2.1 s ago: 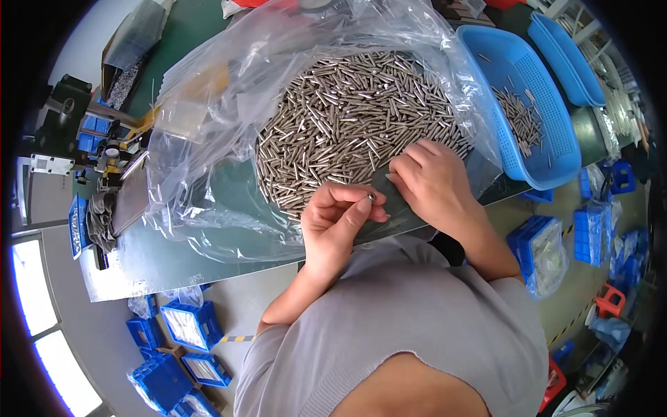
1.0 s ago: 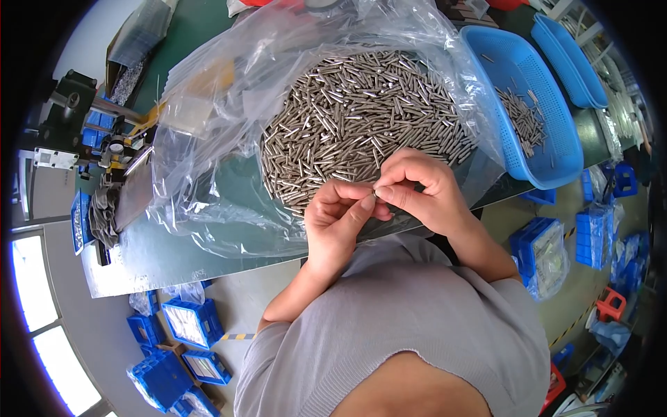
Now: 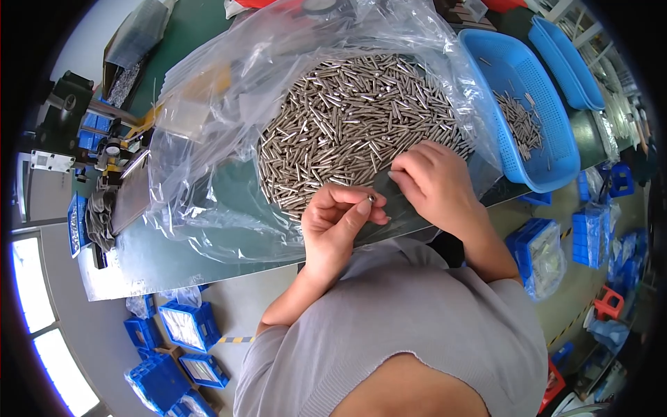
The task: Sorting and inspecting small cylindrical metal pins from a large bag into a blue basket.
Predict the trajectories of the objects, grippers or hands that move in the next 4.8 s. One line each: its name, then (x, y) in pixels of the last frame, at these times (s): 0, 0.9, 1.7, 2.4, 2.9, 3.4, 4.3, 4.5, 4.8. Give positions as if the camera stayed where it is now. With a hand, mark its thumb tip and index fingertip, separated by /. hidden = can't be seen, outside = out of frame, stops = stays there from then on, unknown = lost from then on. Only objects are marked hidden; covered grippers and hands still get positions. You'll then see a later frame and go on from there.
cylindrical metal pin: (392, 172) (378, 195) hidden hidden hidden hidden hidden hidden hidden
cylindrical metal pin: hidden hidden (388, 175) (386, 194) (379, 199) hidden hidden hidden hidden
cylindrical metal pin: hidden hidden hidden hidden hidden hidden hidden (399, 173) (381, 193)
right hand: (397, 177)/(403, 171) (388, 192)/(392, 188) (404, 175)/(402, 169) (397, 188)/(406, 182) (386, 198)/(392, 192) (459, 150)/(467, 141) (397, 185)/(400, 182) (402, 177)/(401, 170) (397, 182)/(396, 174)

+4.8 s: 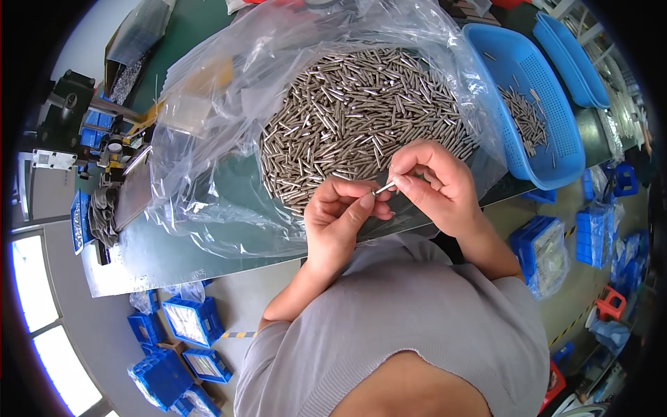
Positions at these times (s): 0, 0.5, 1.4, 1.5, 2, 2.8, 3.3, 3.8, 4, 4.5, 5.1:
cylindrical metal pin: (385, 188) (381, 189) (535, 120) (551, 119) hidden hidden hidden hidden hidden hidden hidden
cylindrical metal pin: hidden hidden hidden hidden (391, 172) (387, 187) (377, 191) (456, 145) hidden hidden hidden
right hand: (400, 177)/(399, 169) (395, 184)/(398, 180) (519, 132)/(528, 128) (539, 128)/(548, 125) (399, 174)/(400, 166) (400, 176)/(396, 176) (385, 189)/(387, 185) (468, 150)/(476, 145) (530, 122)/(539, 117) (408, 172)/(408, 165) (405, 173)/(401, 165)

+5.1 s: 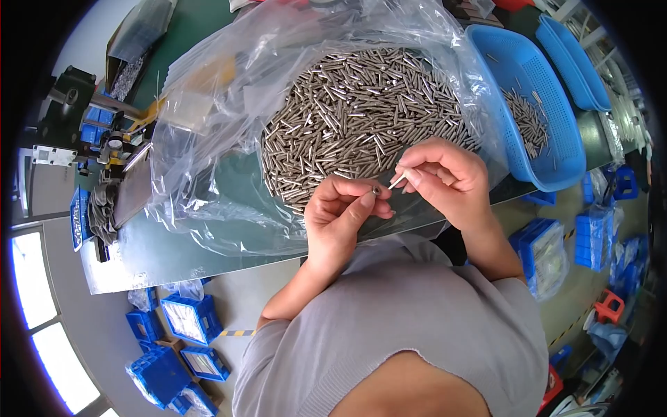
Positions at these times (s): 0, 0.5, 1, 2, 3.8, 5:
cylindrical metal pin: (397, 180) (385, 186) (378, 190) hidden hidden hidden
right hand: (408, 173)/(403, 165) (402, 178)/(399, 172) (384, 190)/(382, 174) (434, 150)/(438, 140) (405, 160)/(410, 154) (394, 167)/(390, 159)

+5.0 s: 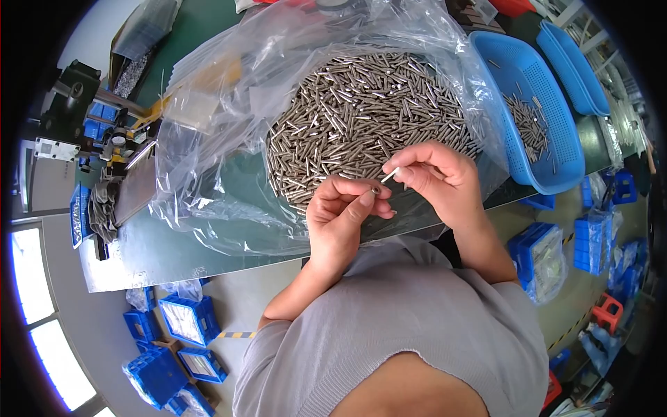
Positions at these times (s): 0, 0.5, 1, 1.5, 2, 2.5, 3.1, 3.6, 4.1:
small metal sleeve gauge: (375, 191) (374, 192) (381, 194) (376, 191) (377, 191) (375, 193) (370, 190) (360, 187) (373, 195)
cylindrical metal pin: (390, 175) (377, 189) (391, 189) hidden hidden hidden hidden hidden hidden
cylindrical metal pin: hidden hidden hidden (410, 176) (405, 179) (380, 190) (537, 112) hidden hidden
left hand: (368, 194)/(368, 190) (365, 195)/(366, 190) (375, 200)/(374, 194) (368, 195)/(367, 191) (368, 196)/(369, 190) (369, 198)/(368, 192) (362, 195)/(361, 190) (352, 192)/(352, 188) (366, 199)/(366, 193)
right hand: (399, 169)/(395, 161) (385, 189)/(379, 177) (408, 182)/(409, 176) (425, 177)/(429, 166) (406, 178)/(414, 174) (385, 188)/(390, 182) (525, 122)/(532, 117) (389, 186)/(392, 182) (398, 180)/(397, 180)

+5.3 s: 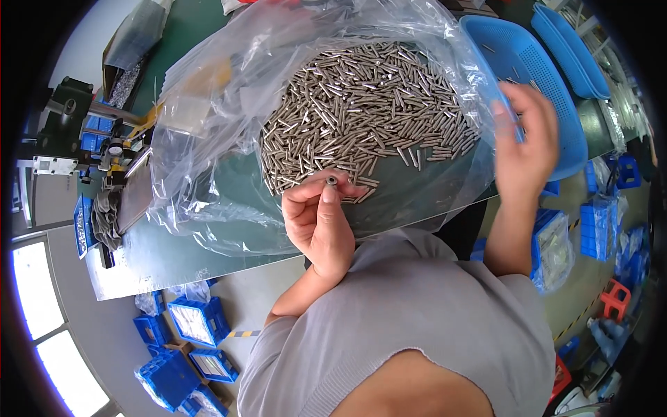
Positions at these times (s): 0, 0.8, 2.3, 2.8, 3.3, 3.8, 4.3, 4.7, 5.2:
small metal sleeve gauge: (331, 181) (321, 186) (273, 213) (321, 188) (356, 170) (356, 178) (347, 176) (349, 177) (358, 180)
left hand: (327, 191)/(322, 185) (318, 198)/(310, 189) (270, 225)/(260, 216) (315, 198)/(309, 190) (348, 175)/(346, 169) (350, 183)/(346, 176) (340, 183)/(338, 176) (342, 184)/(340, 177) (351, 187)/(349, 180)
right hand: (494, 111)/(500, 95) (384, 167)/(381, 160) (334, 212)/(329, 203) (370, 175)/(368, 168) (429, 148)/(427, 138) (412, 167)/(406, 159) (402, 189)/(402, 181) (401, 191)/(401, 180) (394, 187)/(398, 182)

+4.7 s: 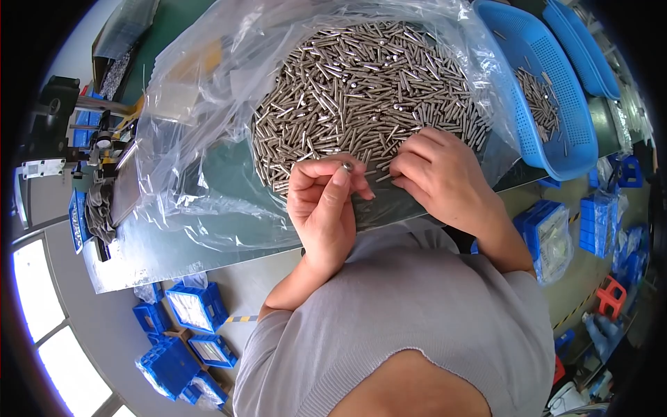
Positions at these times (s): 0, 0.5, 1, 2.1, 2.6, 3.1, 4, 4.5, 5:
small metal sleeve gauge: (347, 167) (357, 171) (373, 175) (364, 169) (379, 178) (384, 180) (329, 169) (370, 177) (377, 181)
cylindrical metal pin: hidden hidden hidden (402, 172) (398, 172) (388, 177) hidden hidden hidden
left hand: (339, 175)/(337, 167) (349, 178)/(347, 171) (365, 181)/(363, 174) (355, 176)/(353, 171) (371, 185)/(368, 177) (375, 187)/(374, 178) (324, 178)/(320, 172) (364, 185)/(362, 177) (368, 187)/(367, 177)
right hand: (403, 182)/(403, 170) (395, 177)/(399, 171) (400, 167)/(413, 157) (440, 159)/(444, 151) (409, 170)/(420, 162) (399, 170)/(407, 165) (372, 187)/(375, 182) (397, 167)/(394, 161) (399, 171)/(401, 164)

